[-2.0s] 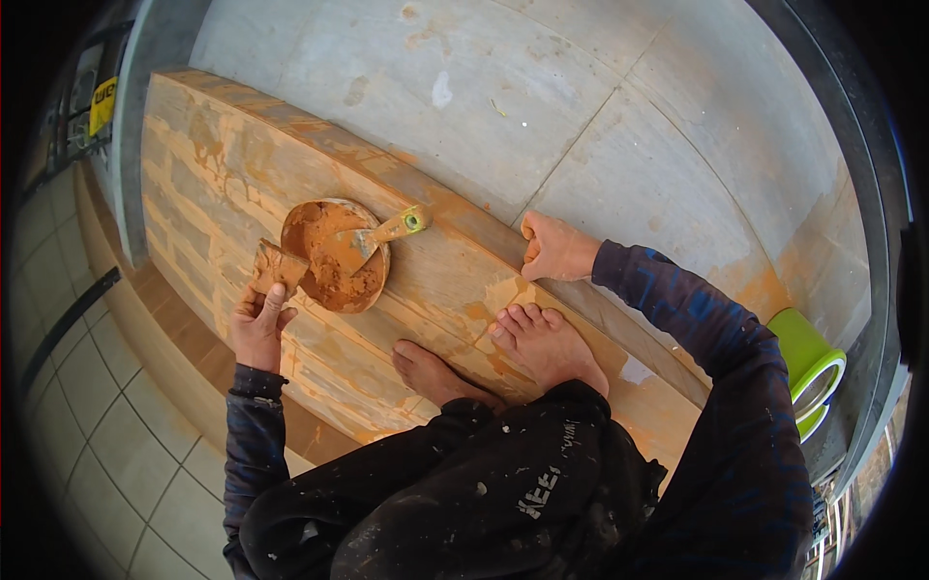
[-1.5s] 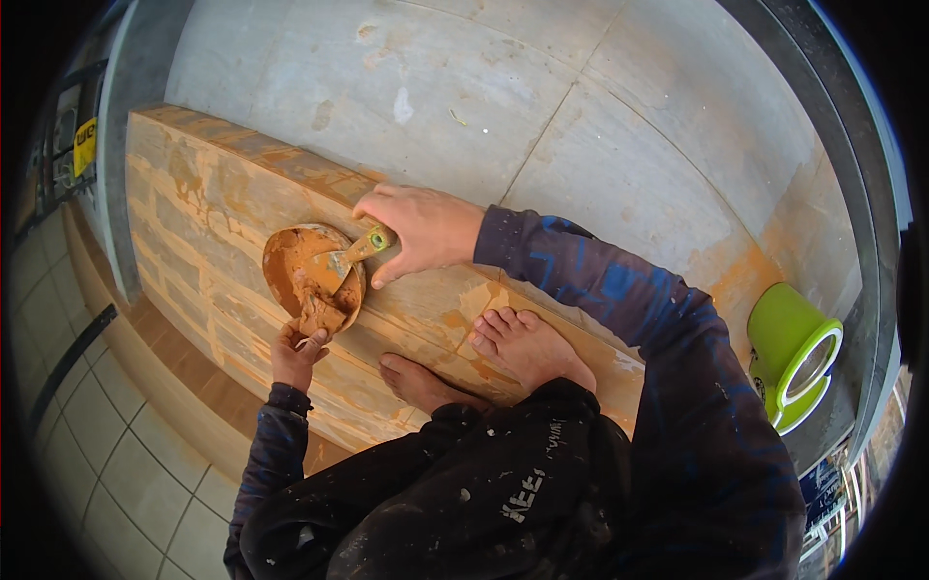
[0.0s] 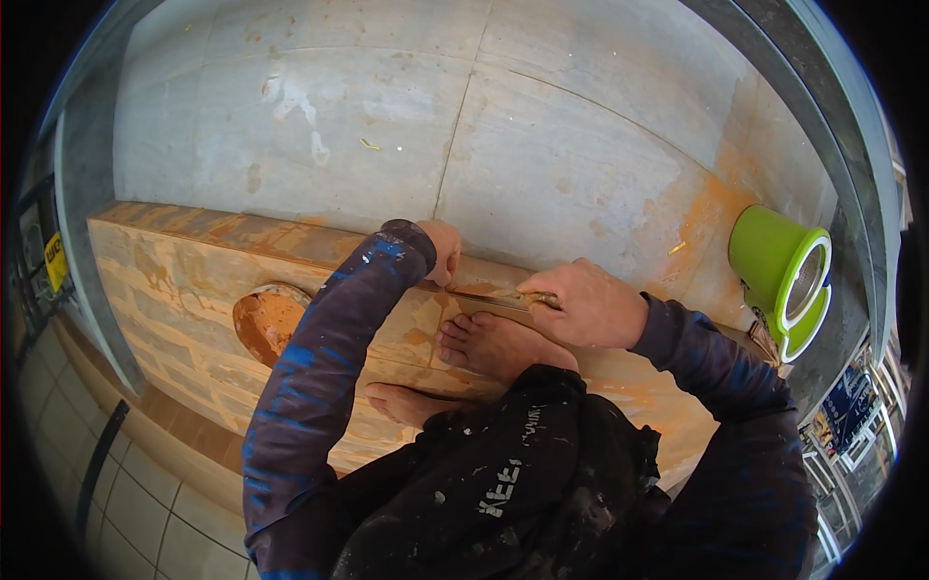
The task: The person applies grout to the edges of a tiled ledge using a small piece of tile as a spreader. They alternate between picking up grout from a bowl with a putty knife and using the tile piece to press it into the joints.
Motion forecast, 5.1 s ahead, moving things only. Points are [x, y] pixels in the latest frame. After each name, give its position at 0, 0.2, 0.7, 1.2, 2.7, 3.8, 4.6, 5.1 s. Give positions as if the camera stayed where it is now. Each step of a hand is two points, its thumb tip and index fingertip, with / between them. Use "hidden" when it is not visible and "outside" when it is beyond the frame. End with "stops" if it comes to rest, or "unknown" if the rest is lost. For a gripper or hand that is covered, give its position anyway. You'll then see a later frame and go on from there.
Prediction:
putty knife with green handle: [508, 299] [498, 290] [491, 283] [498, 289] [487, 271] [508, 265] [515, 266] [519, 259]
left hand: [440, 281]/[441, 278] [441, 277]/[442, 275] [405, 233]/[407, 220] [384, 217]/[386, 205] [368, 223]/[369, 201] [360, 232]/[358, 207] [357, 248]/[354, 222] [375, 242]/[373, 216]
right hand: [547, 310]/[539, 304] [531, 300]/[533, 299] [526, 291]/[535, 297] [518, 291]/[531, 292] [520, 276]/[523, 273] [540, 270]/[517, 264] [551, 264]/[528, 259] [546, 261]/[521, 258]

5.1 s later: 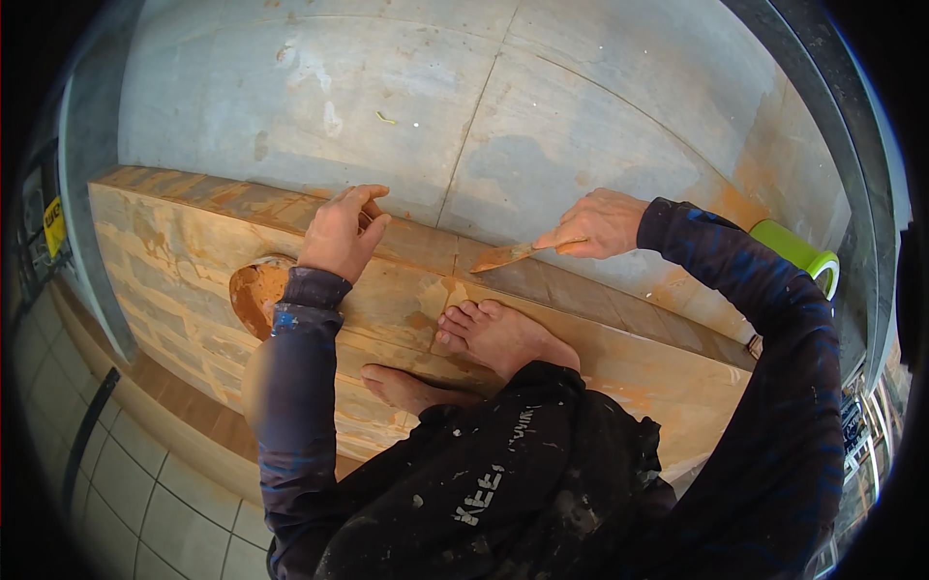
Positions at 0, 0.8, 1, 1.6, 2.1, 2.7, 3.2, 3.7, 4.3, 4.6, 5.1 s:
putty knife with green handle: [528, 249] [532, 246] [519, 244] [535, 195] [547, 186] [546, 169] [588, 163] [546, 180] [480, 209] [475, 210] [515, 194]
left hand: [381, 221]/[381, 194] [373, 227]/[373, 200] [396, 235]/[395, 219] [447, 263]/[449, 261] [449, 277]/[443, 253] [441, 260]/[439, 258] [444, 259]/[444, 264] [442, 260]/[442, 265] [432, 220]/[428, 215] [453, 233]/[443, 234] [465, 236]/[460, 231]
right hand: [557, 253]/[531, 248] [563, 246]/[538, 243] [557, 254]/[533, 248] [553, 224]/[541, 199] [562, 214]/[556, 188] [571, 206]/[565, 176] [618, 120]/[603, 120] [559, 120]/[557, 132] [475, 144]/[478, 161] [464, 146]/[470, 161] [497, 124]/[502, 147]

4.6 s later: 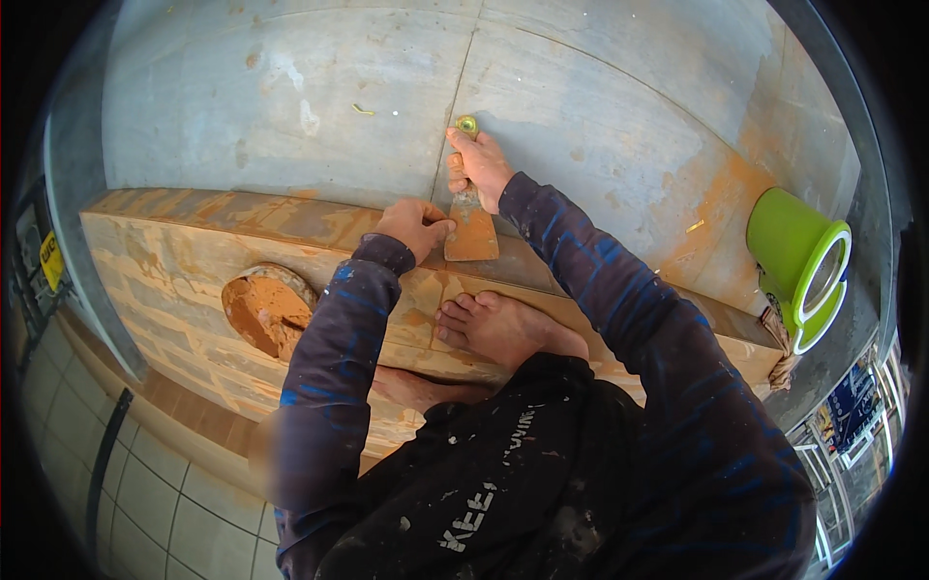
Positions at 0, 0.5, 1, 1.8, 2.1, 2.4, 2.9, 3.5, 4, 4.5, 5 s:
putty knife with green handle: [467, 196] [507, 176] [480, 182] [471, 329] [485, 249] [590, 108] [538, 163] [561, 158] [564, 174] [523, 219] [494, 271]
left hand: [445, 221]/[436, 223] [457, 224]/[452, 219] [467, 247]/[459, 216] [439, 276]/[463, 241] [437, 260]/[454, 216] [374, 230]/[382, 203] [440, 259]/[443, 256] [445, 251]/[442, 244] [442, 264]/[439, 253] [512, 195]/[494, 146] [527, 221]/[510, 170]
right hand: [449, 129]/[457, 144] [481, 102]/[489, 126] [453, 166]/[479, 183] [435, 318]/[456, 317] [477, 249]/[497, 248] [606, 62]/[628, 93] [576, 100]/[551, 131] [648, 105]/[623, 123] [659, 100]/[635, 128] [609, 103]/[598, 145] [605, 117]/[589, 159]

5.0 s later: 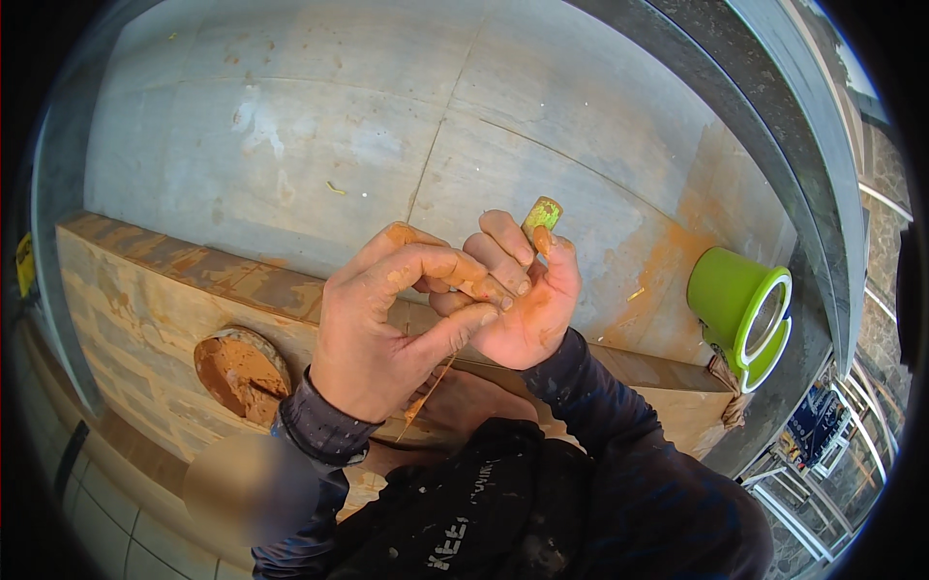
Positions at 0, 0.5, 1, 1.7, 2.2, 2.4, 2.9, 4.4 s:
putty knife with green handle: [453, 354] [453, 317] [465, 292] [504, 233] [440, 268] [442, 243] [451, 197] [439, 246]
left hand: [480, 315]/[468, 276] [453, 288]/[446, 252] [373, 266]/[365, 240] [455, 295]/[427, 249] [449, 242]/[427, 211] [443, 203]/[427, 176] [436, 155]/[434, 131] [329, 247]/[328, 217]
right hand: [546, 225]/[531, 261] [531, 213]/[515, 251] [526, 220]/[529, 234] [485, 272]/[506, 237] [468, 230]/[491, 198] [470, 195]/[495, 165] [472, 144]/[496, 120] [450, 210]/[486, 168]

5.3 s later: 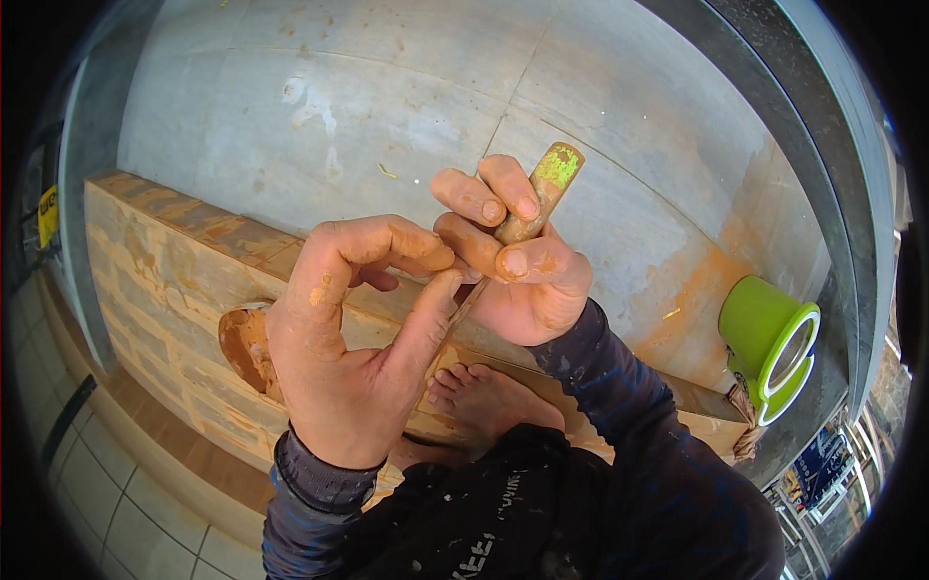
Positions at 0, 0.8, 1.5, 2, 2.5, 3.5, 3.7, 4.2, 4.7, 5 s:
putty knife with green handle: [505, 241] [495, 250] [502, 252] [435, 292] [243, 350] [227, 413] [225, 415] [211, 427] [235, 408] [242, 394]
small grout-covered tile piece spreader: hidden [282, 380] [282, 380] [282, 380] [282, 380] hidden hidden [272, 364] [339, 356] [428, 289]
left hand: [443, 283]/[409, 238] [439, 298]/[390, 260] [444, 302]/[410, 256] [411, 292]/[368, 241] [186, 351]/[189, 338] [241, 417]/[239, 407] [235, 422]/[232, 410] [219, 435]/[222, 424] [249, 411]/[253, 406] [257, 390]/[258, 391]
right hand: [508, 271]/[538, 212] [464, 300]/[513, 245] [483, 289]/[512, 254] [463, 259]/[477, 249] [237, 353]/[247, 330] [294, 410]/[279, 386] [289, 393]/[279, 374] [290, 369]/[281, 360] [375, 361]/[359, 340] [462, 303]/[447, 282]

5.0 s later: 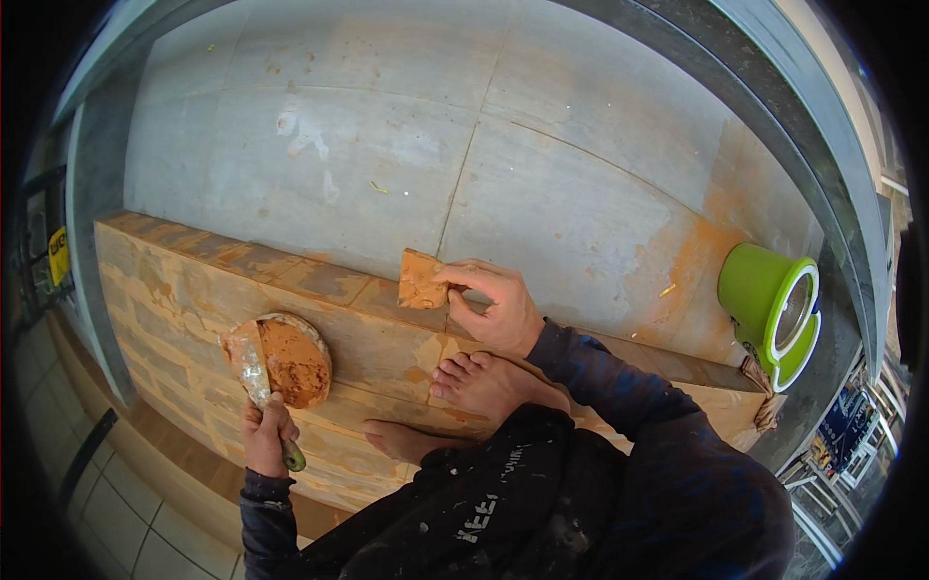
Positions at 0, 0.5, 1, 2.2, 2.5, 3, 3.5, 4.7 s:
putty knife with green handle: [261, 397] [265, 407] [265, 419] [256, 413] [256, 419] stops
small grout-covered tile piece spreader: [422, 280] [471, 267] [461, 330] [473, 286] [455, 326] [461, 310] [468, 311] [455, 309]
left hand: [275, 393]/[276, 394] [278, 407]/[280, 406] [277, 418]/[279, 416] [268, 412]/[271, 410] [268, 417]/[271, 415] [269, 417]/[271, 414] [267, 415]/[270, 411] [270, 424]/[272, 419]
right hand: [456, 291]/[440, 273] [481, 275]/[476, 254] [486, 331]/[466, 316] [486, 296]/[471, 286] [471, 326]/[456, 317] [477, 317]/[461, 305] [491, 308]/[467, 299] [478, 315]/[479, 303]

